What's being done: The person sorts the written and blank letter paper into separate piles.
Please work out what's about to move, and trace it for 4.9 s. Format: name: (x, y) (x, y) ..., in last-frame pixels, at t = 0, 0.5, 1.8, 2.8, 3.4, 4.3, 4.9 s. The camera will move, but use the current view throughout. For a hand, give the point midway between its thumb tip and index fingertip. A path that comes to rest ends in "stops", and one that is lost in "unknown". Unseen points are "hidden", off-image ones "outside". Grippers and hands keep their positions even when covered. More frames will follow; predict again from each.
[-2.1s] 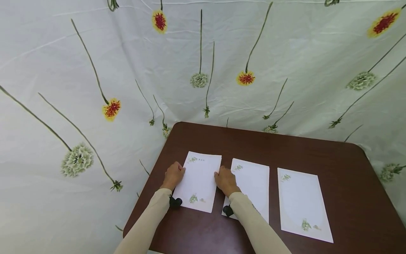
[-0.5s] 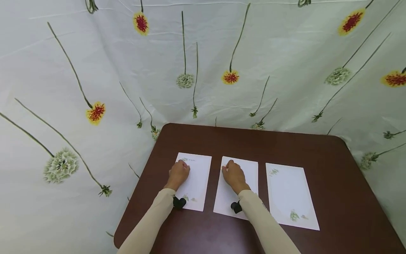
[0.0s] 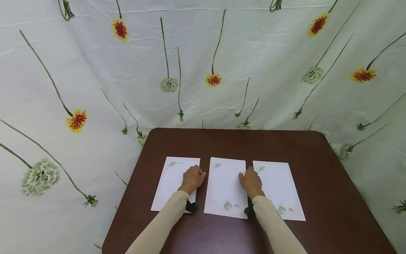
left hand: (194, 173) (203, 177) (203, 174) stops

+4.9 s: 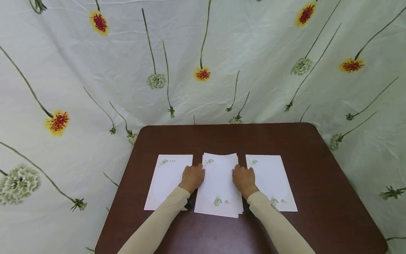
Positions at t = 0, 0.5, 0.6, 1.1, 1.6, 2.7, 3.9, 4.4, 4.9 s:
blank floral letter paper: (219, 183) (218, 183) (218, 182) (225, 176) (248, 173) (273, 180) (271, 180) stops
left hand: (194, 170) (194, 170) (195, 169) (200, 167) (219, 164) (241, 173) (240, 172) (229, 167) (200, 162)
right hand: (228, 172) (227, 171) (227, 170) (233, 167) (255, 162) (279, 170) (279, 171) (262, 170) (233, 173)

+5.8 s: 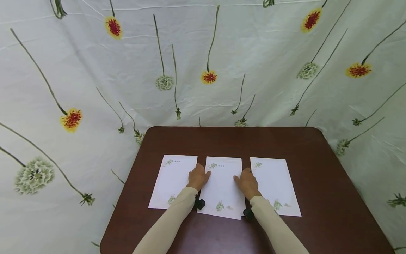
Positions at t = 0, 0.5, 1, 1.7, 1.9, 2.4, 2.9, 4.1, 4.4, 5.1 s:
written floral letter paper: (221, 188) (222, 187) (222, 187) (226, 185) (225, 187) (219, 184) (197, 179) (172, 181) stops
left hand: (198, 170) (198, 170) (199, 169) (203, 168) (202, 169) (196, 168) (174, 166) (152, 170) stops
right hand: (234, 174) (234, 175) (234, 175) (237, 175) (236, 175) (230, 169) (210, 167) (186, 170) stops

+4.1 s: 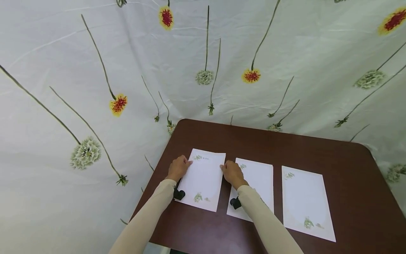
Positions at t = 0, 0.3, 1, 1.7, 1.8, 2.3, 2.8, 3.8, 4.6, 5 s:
left hand: (181, 163) (181, 163) (181, 163) (180, 163) (180, 162) (191, 162) (222, 170) (228, 174) stops
right hand: (215, 168) (214, 169) (214, 168) (214, 168) (216, 168) (240, 168) (264, 176) (265, 182) stops

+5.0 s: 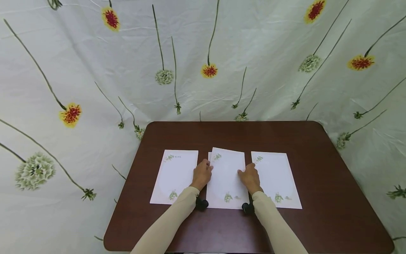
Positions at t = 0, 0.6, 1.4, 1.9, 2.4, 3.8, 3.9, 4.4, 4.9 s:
blank floral letter paper: (228, 177) (230, 174) (248, 172) (267, 174) (276, 175) stops
left hand: (203, 166) (204, 163) (222, 163) (239, 165) (247, 169) (240, 167) (234, 165) (202, 163) (203, 168)
right hand: (236, 169) (238, 170) (259, 165) (277, 168) (284, 170) (283, 170) (280, 169) (241, 167) (236, 174)

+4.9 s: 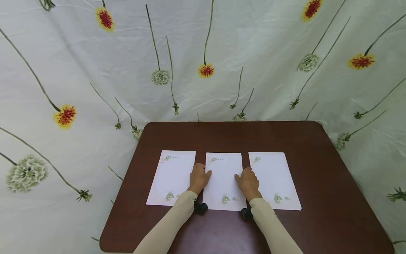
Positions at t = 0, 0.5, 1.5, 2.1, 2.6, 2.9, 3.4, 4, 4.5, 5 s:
written floral letter paper: (224, 181) (225, 180) (223, 177) (209, 173) (184, 173) (173, 172) (164, 175) stops
left hand: (200, 169) (200, 169) (199, 167) (188, 162) (167, 161) (157, 162) (150, 166) stops
right hand: (233, 175) (233, 174) (234, 169) (223, 165) (202, 165) (191, 166) (183, 168) stops

